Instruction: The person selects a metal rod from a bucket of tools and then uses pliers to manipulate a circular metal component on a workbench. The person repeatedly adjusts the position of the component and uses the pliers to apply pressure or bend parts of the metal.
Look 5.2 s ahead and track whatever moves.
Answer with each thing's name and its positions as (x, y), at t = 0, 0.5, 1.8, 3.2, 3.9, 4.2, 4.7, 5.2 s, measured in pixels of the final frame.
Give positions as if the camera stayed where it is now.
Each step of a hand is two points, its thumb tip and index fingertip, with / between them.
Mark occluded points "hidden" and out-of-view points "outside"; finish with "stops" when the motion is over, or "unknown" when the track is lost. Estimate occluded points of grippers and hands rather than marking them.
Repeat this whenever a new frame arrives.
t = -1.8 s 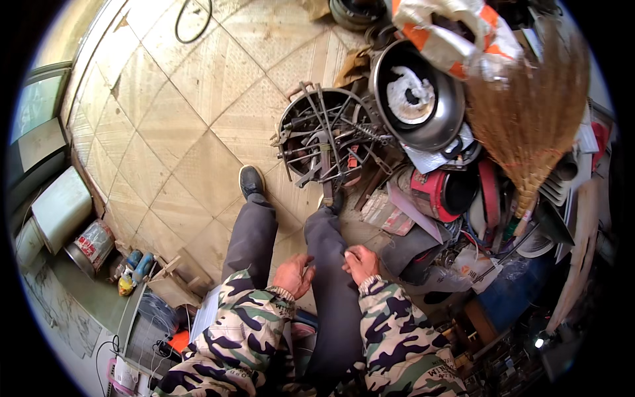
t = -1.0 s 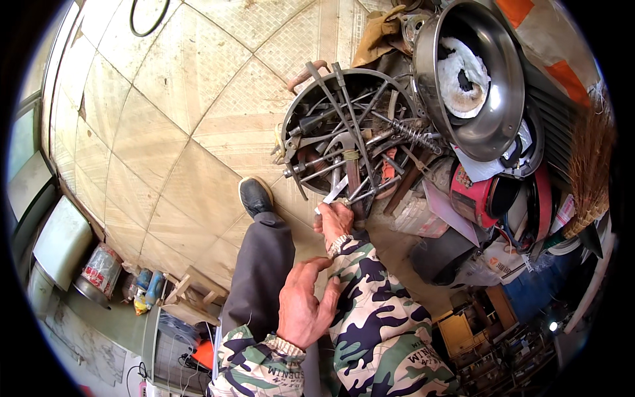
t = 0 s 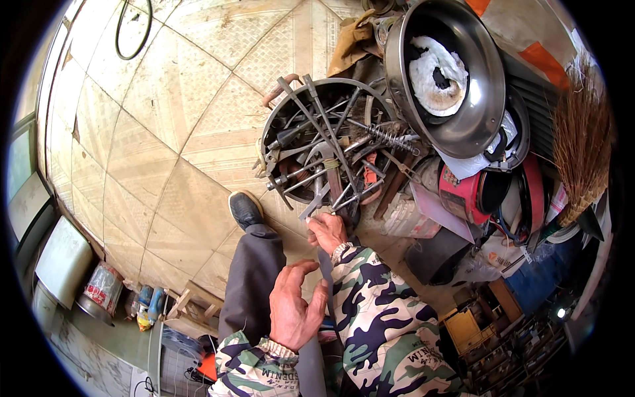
long screwdriver with dark handle: hidden hidden hidden (305, 257) (290, 249) (293, 245) (287, 250) (287, 254)
wooden-handled hammer: (333, 177) (333, 177) (311, 193) stops
L-shaped chrome socket wrench: hidden hidden hidden hidden hidden (382, 166) (354, 184) (335, 184)
left hand: (320, 284)/(313, 267) (321, 284)/(314, 267) (319, 284)/(313, 269) (319, 281)/(318, 276) (310, 275)/(307, 271) (314, 273)/(310, 269) (311, 269)/(308, 264) (309, 265)/(305, 259)
right hand: (306, 218)/(308, 224) (348, 212)/(353, 212) (288, 226)/(293, 226) (319, 322)/(318, 310) (384, 169)/(393, 153) (368, 189)/(380, 187) (333, 208)/(341, 206) (306, 209)/(318, 195)

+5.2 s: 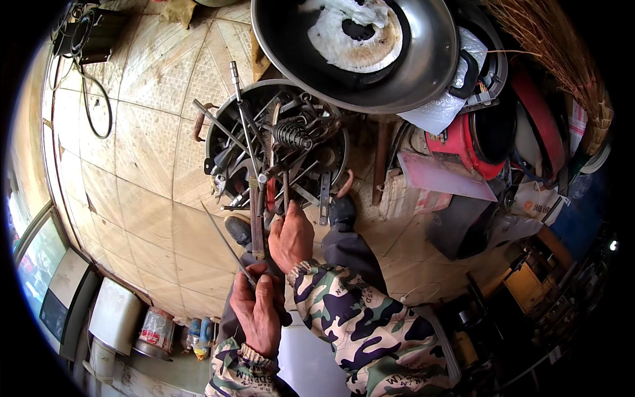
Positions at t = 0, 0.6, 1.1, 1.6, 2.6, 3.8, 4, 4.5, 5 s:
long screwdriver with dark handle: (243, 268) (246, 266) (237, 271) (227, 271) (215, 271) (211, 281) (211, 281) (205, 285) (209, 288)
yellowish rubber hose: (214, 192) (214, 192) (214, 192) (214, 192) (214, 192) (214, 192) (223, 201) (220, 260) (193, 271)
L-shaped chrome socket wrench: (286, 189) (302, 192) (304, 180) (258, 161) stops
left hand: (266, 276)/(266, 269) (269, 277)/(268, 271) (258, 281)/(260, 275) (248, 284)/(251, 277) (229, 284)/(234, 277) (224, 289)/(229, 281) (224, 289)/(229, 281) (219, 293)/(221, 286) (218, 288)/(221, 281)
right hand: (278, 218)/(290, 201) (300, 213)/(304, 222) (314, 213)/(313, 227) (263, 224)/(270, 220) (265, 166)/(264, 163) (251, 206)/(252, 198) (248, 202)/(255, 193) (256, 283)/(262, 279) (280, 265)/(281, 266)

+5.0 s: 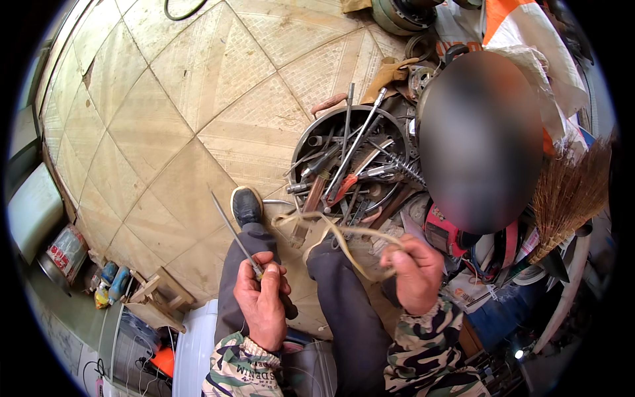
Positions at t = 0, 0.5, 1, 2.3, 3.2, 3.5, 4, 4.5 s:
long screwdriver with dark handle: (252, 261) (256, 249) (286, 240) (256, 253) (259, 251) (262, 248) (265, 248) (269, 245)
yellowish rubber hose: (347, 243) (539, 271) hidden hidden hidden hidden hidden hidden
left hand: (269, 264)/(270, 257) (271, 253)/(271, 247) (303, 250)/(302, 244) (278, 264)/(277, 257) (280, 263)/(279, 255) (283, 261)/(283, 255) (286, 260)/(283, 252) (288, 257)/(286, 250)

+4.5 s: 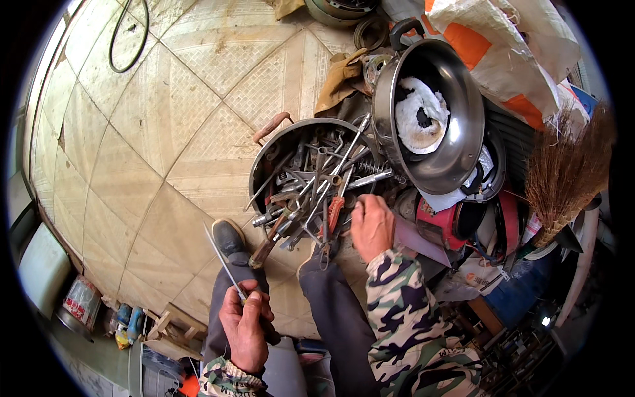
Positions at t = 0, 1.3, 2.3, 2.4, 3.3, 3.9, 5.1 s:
long screwdriver with dark handle: (236, 284) (243, 283) (266, 284) (275, 283) (239, 287) (228, 285) (177, 301)
flat bent metal pry bar: hidden hidden (359, 279) (343, 314) (260, 329) (251, 328) (202, 338)
left hand: (255, 294)/(255, 285) (261, 295)/(261, 287) (292, 298)/(285, 289) (300, 302)/(292, 291) (260, 299)/(259, 305) (255, 304)/(255, 307) (197, 314)/(201, 315)
right hand: (360, 206)/(362, 200) (347, 166)/(358, 155) (376, 309)/(365, 310) (361, 327)/(349, 325) (375, 221)/(371, 225) (372, 196)/(369, 201) (280, 224)/(281, 233)

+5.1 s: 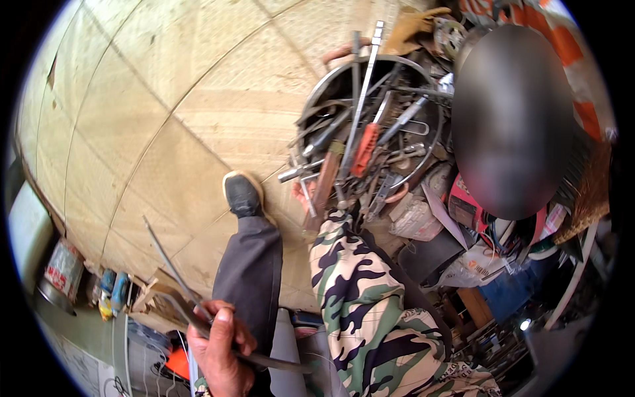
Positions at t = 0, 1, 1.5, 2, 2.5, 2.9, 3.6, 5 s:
long screwdriver with dark handle: (186, 288) (296, 338) outside outside hidden hidden hidden (451, 376)
flat bent metal pry bar: (228, 342) (315, 373) outside outside hidden hidden hidden (450, 376)
red rice cooker lid: (533, 211) (533, 211) (533, 211) (533, 211) (530, 193) (498, 197) hidden hidden
left hand: (219, 308)/(223, 307) (304, 342)/(307, 350) outside outside outside (335, 393)/(330, 396) (478, 358)/(472, 357) (449, 380)/(448, 378)
right hand: (304, 182)/(303, 192) (343, 361)/(335, 334) outside (444, 344)/(457, 324) (519, 220)/(537, 206) (456, 249)/(467, 234) (386, 355)/(382, 353) (444, 378)/(442, 376)

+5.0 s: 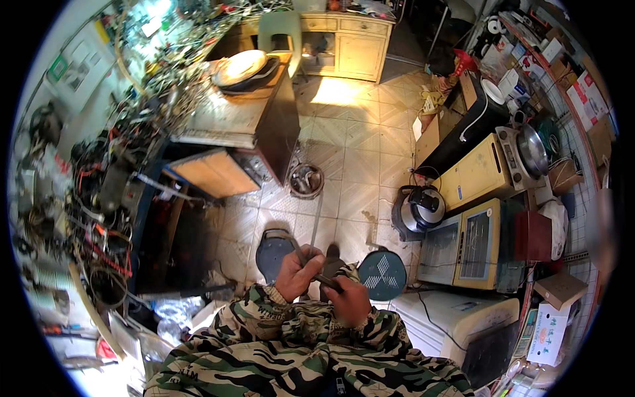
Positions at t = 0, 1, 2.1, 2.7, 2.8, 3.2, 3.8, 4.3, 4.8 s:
long screwdriver with dark handle: (314, 236) (343, 63) (269, 63) (233, 96) stops
flat bent metal pry bar: (312, 268) (368, 60) (286, 41) (237, 52) (235, 55) (232, 57) stops
left hand: (322, 256)/(322, 261) (349, 65)/(348, 67) (279, 58)/(277, 65) (244, 90)/(245, 94) (242, 94)/(243, 98) stops
right hand: (325, 289)/(330, 284) (372, 65)/(374, 69) (294, 36)/(293, 38) (241, 45)/(240, 47) (237, 48)/(237, 50) (234, 52)/(234, 51) (228, 51)/(225, 53) (231, 51)/(230, 51) (231, 51)/(230, 50)

